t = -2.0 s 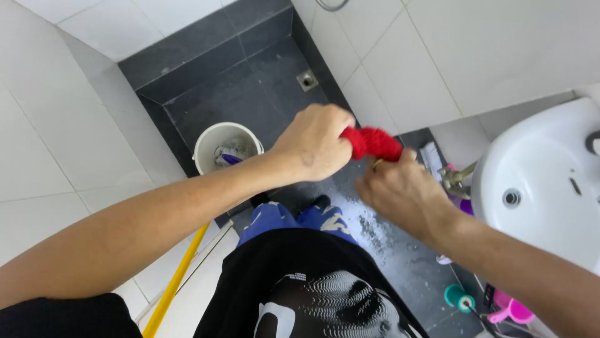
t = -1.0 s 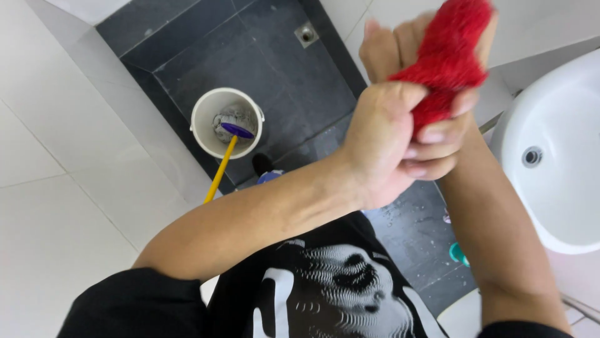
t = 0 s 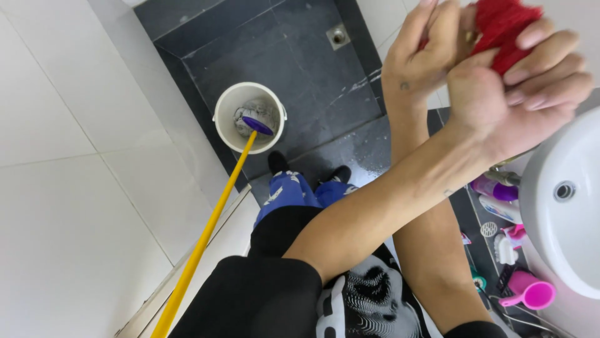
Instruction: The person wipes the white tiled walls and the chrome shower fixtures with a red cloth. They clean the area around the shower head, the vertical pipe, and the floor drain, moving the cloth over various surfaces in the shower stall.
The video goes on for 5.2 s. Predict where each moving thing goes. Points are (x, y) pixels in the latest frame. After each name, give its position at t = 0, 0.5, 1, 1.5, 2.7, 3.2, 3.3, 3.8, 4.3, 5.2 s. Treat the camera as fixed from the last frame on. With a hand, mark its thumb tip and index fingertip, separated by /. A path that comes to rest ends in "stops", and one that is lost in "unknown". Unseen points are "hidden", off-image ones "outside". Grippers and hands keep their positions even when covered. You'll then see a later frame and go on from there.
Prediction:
red cloth: (502, 28) (374, 100) (339, 102) (338, 90) (394, 104) (440, 48) (448, 39) (464, 37) (427, 74) (364, 150)
left hand: (441, 28)/(462, 40) (366, 121)/(375, 121) (331, 89)/(367, 101) (325, 65)/(341, 111) (371, 110)/(379, 130) (450, 75)/(462, 67) (469, 67)/(477, 59) (481, 49)/(474, 54) (420, 89)/(432, 74) (351, 152)/(371, 131)
right hand: (532, 62)/(525, 92) (364, 125)/(365, 130) (330, 154)/(330, 146) (394, 97)/(362, 94) (388, 121)/(386, 112) (384, 55)/(388, 77) (478, 69)/(470, 92) (489, 62)/(492, 87) (452, 109)/(439, 97) (374, 152)/(368, 133)

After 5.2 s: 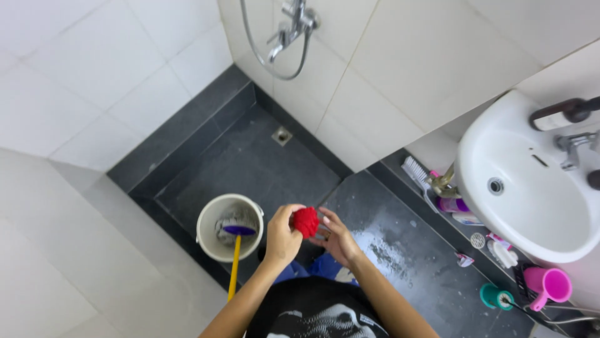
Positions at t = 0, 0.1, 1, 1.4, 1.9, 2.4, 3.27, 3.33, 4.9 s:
red cloth: (306, 222) (310, 220) (346, 200) (371, 153) outside hidden hidden hidden hidden
left hand: (298, 227)/(304, 207) (303, 224)/(309, 204) (308, 191)/(317, 183) (332, 157)/(335, 146) outside unknown
right hand: (324, 220)/(318, 208) (323, 219)/(319, 207) (373, 200)/(373, 197) (399, 143)/(396, 143) outside unknown

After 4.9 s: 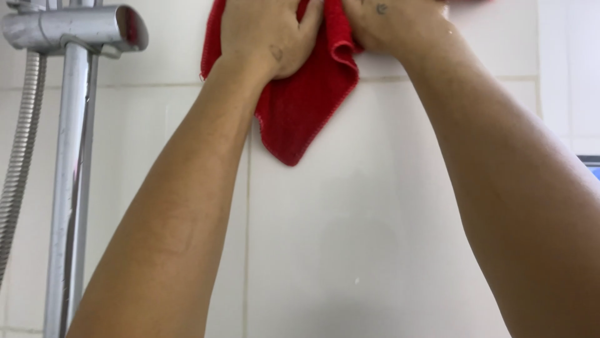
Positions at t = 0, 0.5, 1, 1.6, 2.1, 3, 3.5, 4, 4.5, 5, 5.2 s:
red cloth: (314, 84) (319, 109) (415, 98) (468, 137) (362, 109) (468, 250) outside outside outside outside outside
left hand: outside (327, 32)/(302, 47) (412, 39)/(397, 17) (459, 151)/(446, 119) (349, 120)/(344, 88) (454, 267)/(436, 233) outside outside outside outside outside

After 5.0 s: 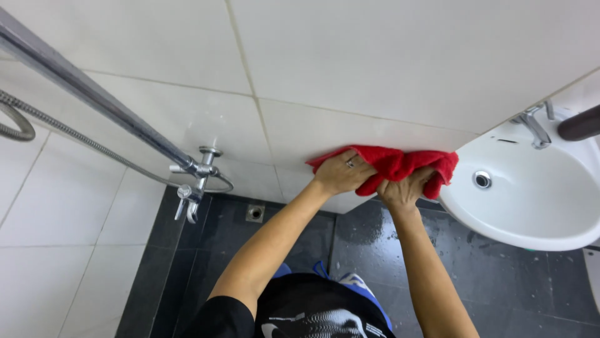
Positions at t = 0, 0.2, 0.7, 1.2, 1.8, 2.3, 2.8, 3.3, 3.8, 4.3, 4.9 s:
red cloth: (392, 163) (379, 152) (295, 145) (324, 122) (380, 138) (330, 181) (355, 187) (344, 194) (384, 132) (317, 147) (328, 126)
left hand: (370, 169)/(378, 161) (349, 160)/(361, 148) (282, 144)/(272, 129) (294, 118)/(273, 101) (367, 147)/(372, 136) (370, 198)/(374, 175) (338, 172)/(341, 163) (350, 173)/(355, 169) (266, 149)/(257, 135) (262, 145)/(251, 134) (278, 147)/(256, 142)
right hand: (385, 165)/(399, 139) (375, 157)/(381, 134) (277, 155)/(271, 138) (317, 133)/(313, 116) (379, 148)/(394, 137) (367, 184)/(365, 165) (390, 181)/(365, 160) (366, 173)/(355, 162) (368, 135)/(377, 122) (317, 160)/(311, 152) (320, 139)/(311, 129)

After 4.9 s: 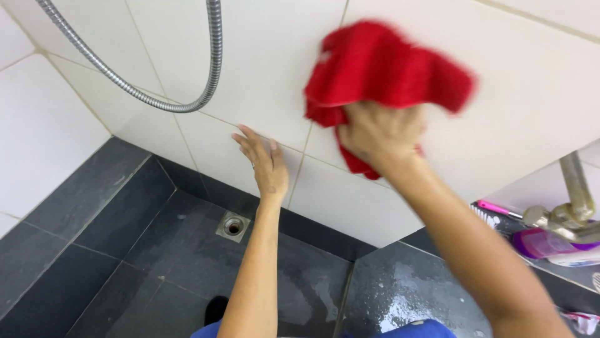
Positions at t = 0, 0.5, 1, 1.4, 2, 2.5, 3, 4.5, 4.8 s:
red cloth: (375, 77) (373, 195) (333, 140) (331, 212) (326, 122) (296, 177) (300, 108) (189, 146) (256, 191)
left hand: (274, 141)/(240, 127) (261, 134)/(236, 118) (266, 159)/(253, 140) (261, 165)/(252, 147) (242, 201)/(249, 204) (234, 197)/(246, 207) (244, 196)/(263, 202) (204, 223)/(222, 223) (206, 210)/(225, 204)
right hand: (353, 110)/(345, 77) (381, 210)/(365, 200) (337, 166)/(320, 146) (344, 225)/(336, 218) (335, 152)/(317, 127) (311, 193)/(293, 182) (307, 135)/(292, 115) (210, 169)/(203, 159) (273, 207)/(268, 199)

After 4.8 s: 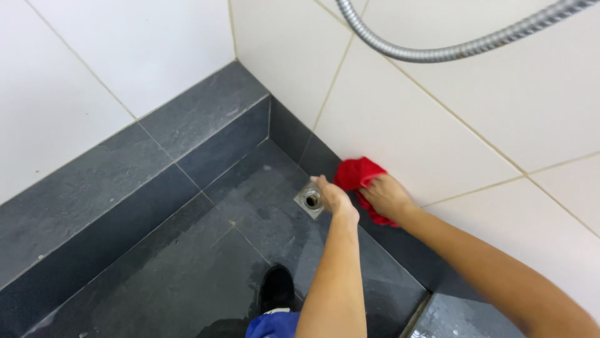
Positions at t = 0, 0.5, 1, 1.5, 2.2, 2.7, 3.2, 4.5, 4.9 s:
red cloth: (356, 177) (556, 71) (342, 103) (546, 123) (386, 57) outside (397, 36) outside outside
chrome shower hose: (417, 55) (417, 55) (417, 55) (417, 55) (370, 55) (379, 53) (385, 56) (388, 57) (408, 33)
left hand: (312, 178)/(324, 179) (338, 136)/(332, 145) (322, 130)/(326, 131) (350, 98)/(344, 93) (320, 45)/(321, 31) (326, 37)/(324, 26) (328, 33)/(328, 19) (328, 28)/(331, 16) (330, 6)/outside
right hand: (371, 199)/(365, 189) (516, 137)/(527, 103) (353, 131)/(347, 113) (521, 175)/(517, 135) (398, 109)/(386, 86) (452, 15)/outside (401, 80)/(394, 56) unknown

